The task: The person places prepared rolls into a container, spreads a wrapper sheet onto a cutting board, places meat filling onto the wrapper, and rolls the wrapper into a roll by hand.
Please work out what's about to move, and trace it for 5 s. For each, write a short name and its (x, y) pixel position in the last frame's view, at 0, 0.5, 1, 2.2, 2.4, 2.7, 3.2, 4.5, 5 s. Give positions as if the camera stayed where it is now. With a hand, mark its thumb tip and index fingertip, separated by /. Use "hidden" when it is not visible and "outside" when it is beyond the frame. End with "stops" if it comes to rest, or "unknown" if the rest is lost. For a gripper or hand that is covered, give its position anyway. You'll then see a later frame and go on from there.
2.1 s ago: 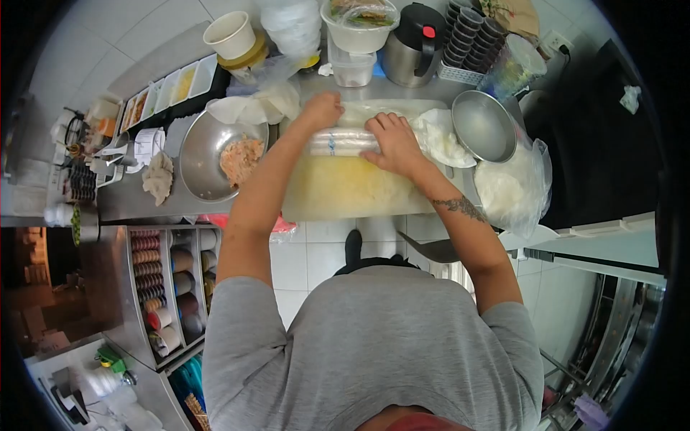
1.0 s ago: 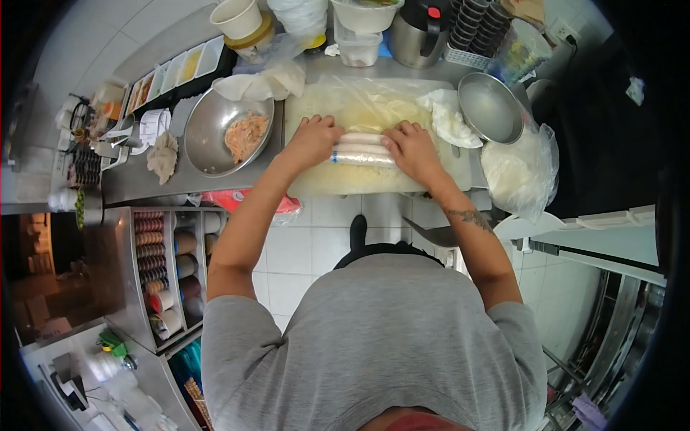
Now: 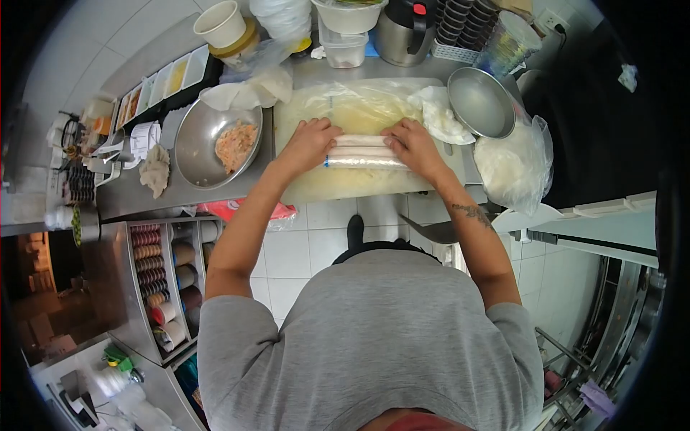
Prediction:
bundle of rolls in clear plastic wrap: (361, 153) (365, 154) (359, 152) (354, 155) (353, 154) (351, 155) (350, 155) (364, 131) (366, 126)
left hand: (331, 144)/(340, 137) (348, 130)/(361, 124) (362, 116)/(379, 98) (336, 119)/(348, 100) (336, 112)/(346, 92) (332, 168)/(335, 134) (324, 138)/(330, 116) (346, 140)/(348, 112) (345, 152)/(348, 111)
right hand: (389, 142)/(386, 134) (388, 137)/(381, 133) (382, 149)/(373, 133) (348, 175)/(345, 140) (346, 170)/(343, 134) (344, 171)/(343, 136) (350, 173)/(352, 137) (374, 119)/(386, 126) (377, 110)/(387, 101)

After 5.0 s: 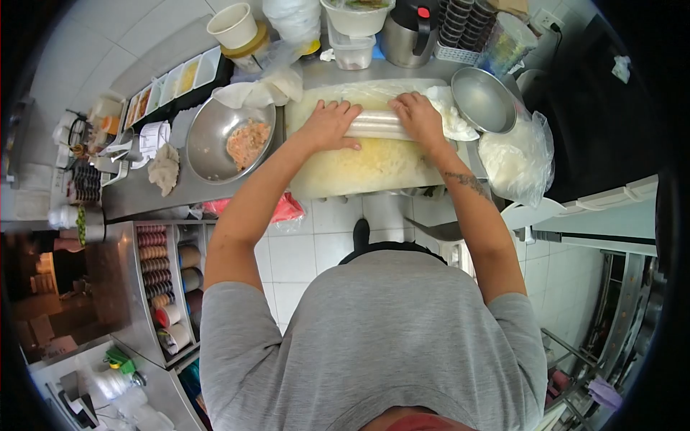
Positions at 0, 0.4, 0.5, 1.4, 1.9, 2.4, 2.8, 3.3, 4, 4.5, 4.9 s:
bundle of rolls in clear plastic wrap: (375, 124) (369, 123) (369, 120) (436, 175) (495, 276) (482, 267) (482, 265) (489, 267) hidden hidden hidden
left hand: (355, 149)/(358, 110) (359, 141)/(359, 111) (359, 136)/(360, 111) (418, 185)/(416, 164) (491, 282)/(496, 272) (479, 270)/(482, 263) (477, 268)/(482, 258) (469, 273)/(477, 265) (504, 179)/(512, 178) (466, 174)/(472, 170) (410, 132)/(414, 125)
right hand: (386, 108)/(395, 100) (379, 134)/(373, 110) (380, 127)/(375, 106) (433, 173)/(420, 167) (508, 279)/(505, 268) (475, 293)/(477, 295) (456, 285)/(466, 293) (454, 291)/(468, 293) (504, 180)/(501, 174) (499, 172)/(506, 168) (515, 164)/(515, 158)

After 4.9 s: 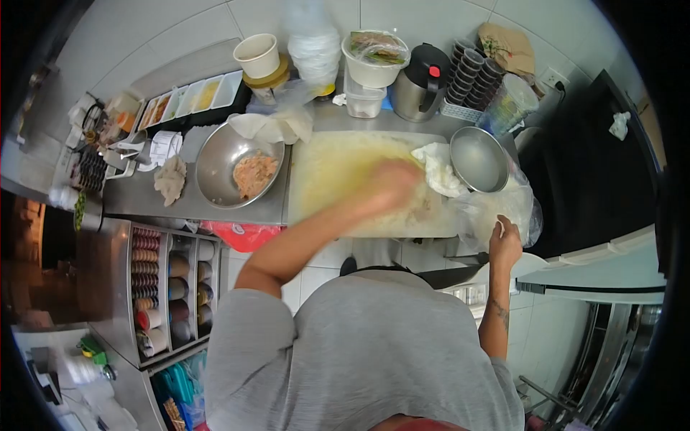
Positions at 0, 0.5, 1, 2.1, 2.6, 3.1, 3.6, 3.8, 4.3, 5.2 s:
round thin wrapper sheet: (256, 126) (256, 111) (306, 120) (373, 198) (371, 177) (368, 179) (362, 185) (364, 184) (370, 179) (378, 175)
left hand: (405, 187)/(410, 181) (239, 85)/(239, 80) (316, 34)/(319, 28) (369, 229)/(381, 211) (325, 155)/(320, 150) (322, 156)/(319, 145) (311, 161)/(311, 150) (329, 152)/(324, 146) (336, 142)/(339, 136) (340, 131)/(350, 130)
right hand: (501, 222)/(502, 217) (482, 187)/(482, 177) (342, 111)/(355, 73) (412, 181)/(411, 157) (409, 143)/(405, 122) (387, 221)/(385, 218) (406, 174)/(406, 163) (401, 162)/(404, 154) (409, 161)/(409, 150) (138, 321)/(121, 265)

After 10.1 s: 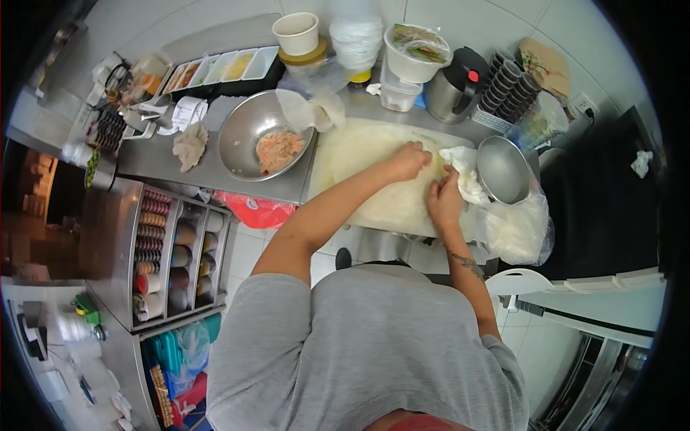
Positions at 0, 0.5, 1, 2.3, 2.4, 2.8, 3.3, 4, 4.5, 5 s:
portion of pink meat filling: hidden (278, 148) (285, 145) (384, 170) (384, 169) (386, 168) (384, 170) (377, 168) (383, 169) (384, 169)
left hand: (418, 166)/(420, 163) (301, 175)/(288, 153) (299, 160)/(293, 153) (375, 177)/(382, 157) (375, 179)/(383, 159) (369, 171)/(372, 164) (372, 169)/(377, 166) (366, 173)/(370, 158) (322, 149)/(300, 143) (315, 152)/(301, 149)
right hand: (435, 183)/(446, 169) (427, 183)/(429, 171) (413, 187)/(412, 178) (391, 177)/(391, 156) (387, 179)/(386, 157) (400, 181)/(398, 163) (399, 176)/(399, 170) (382, 174)/(380, 152) (401, 184)/(405, 147) (414, 182)/(412, 169)

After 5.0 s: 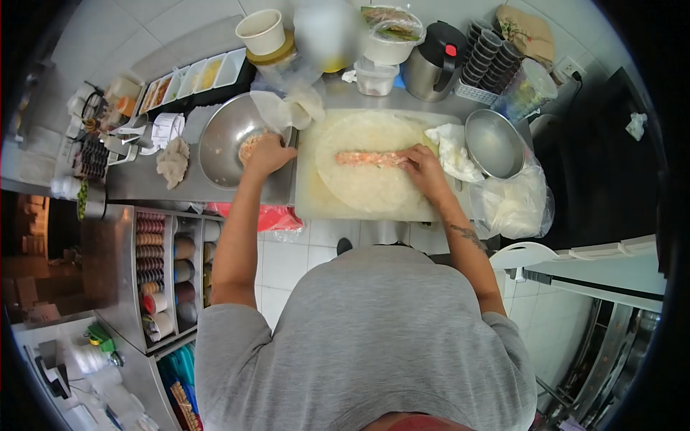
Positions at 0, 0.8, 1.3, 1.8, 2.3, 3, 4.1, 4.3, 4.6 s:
left hand: (296, 150)/(282, 149) (374, 152)/(375, 150) (344, 155)/(345, 150) (352, 166)/(354, 151) (322, 150)/(324, 141) (261, 141)/(264, 133) (383, 160)/(386, 158) (381, 154)/(383, 153) (382, 158)/(385, 149)
right hand: (402, 167)/(399, 154) (399, 165)/(397, 154) (400, 163)/(398, 157) (387, 173)/(382, 146) (399, 170)/(395, 149) (430, 147)/(429, 137) (396, 166)/(394, 157) (401, 165)/(400, 158) (404, 164)/(402, 151)

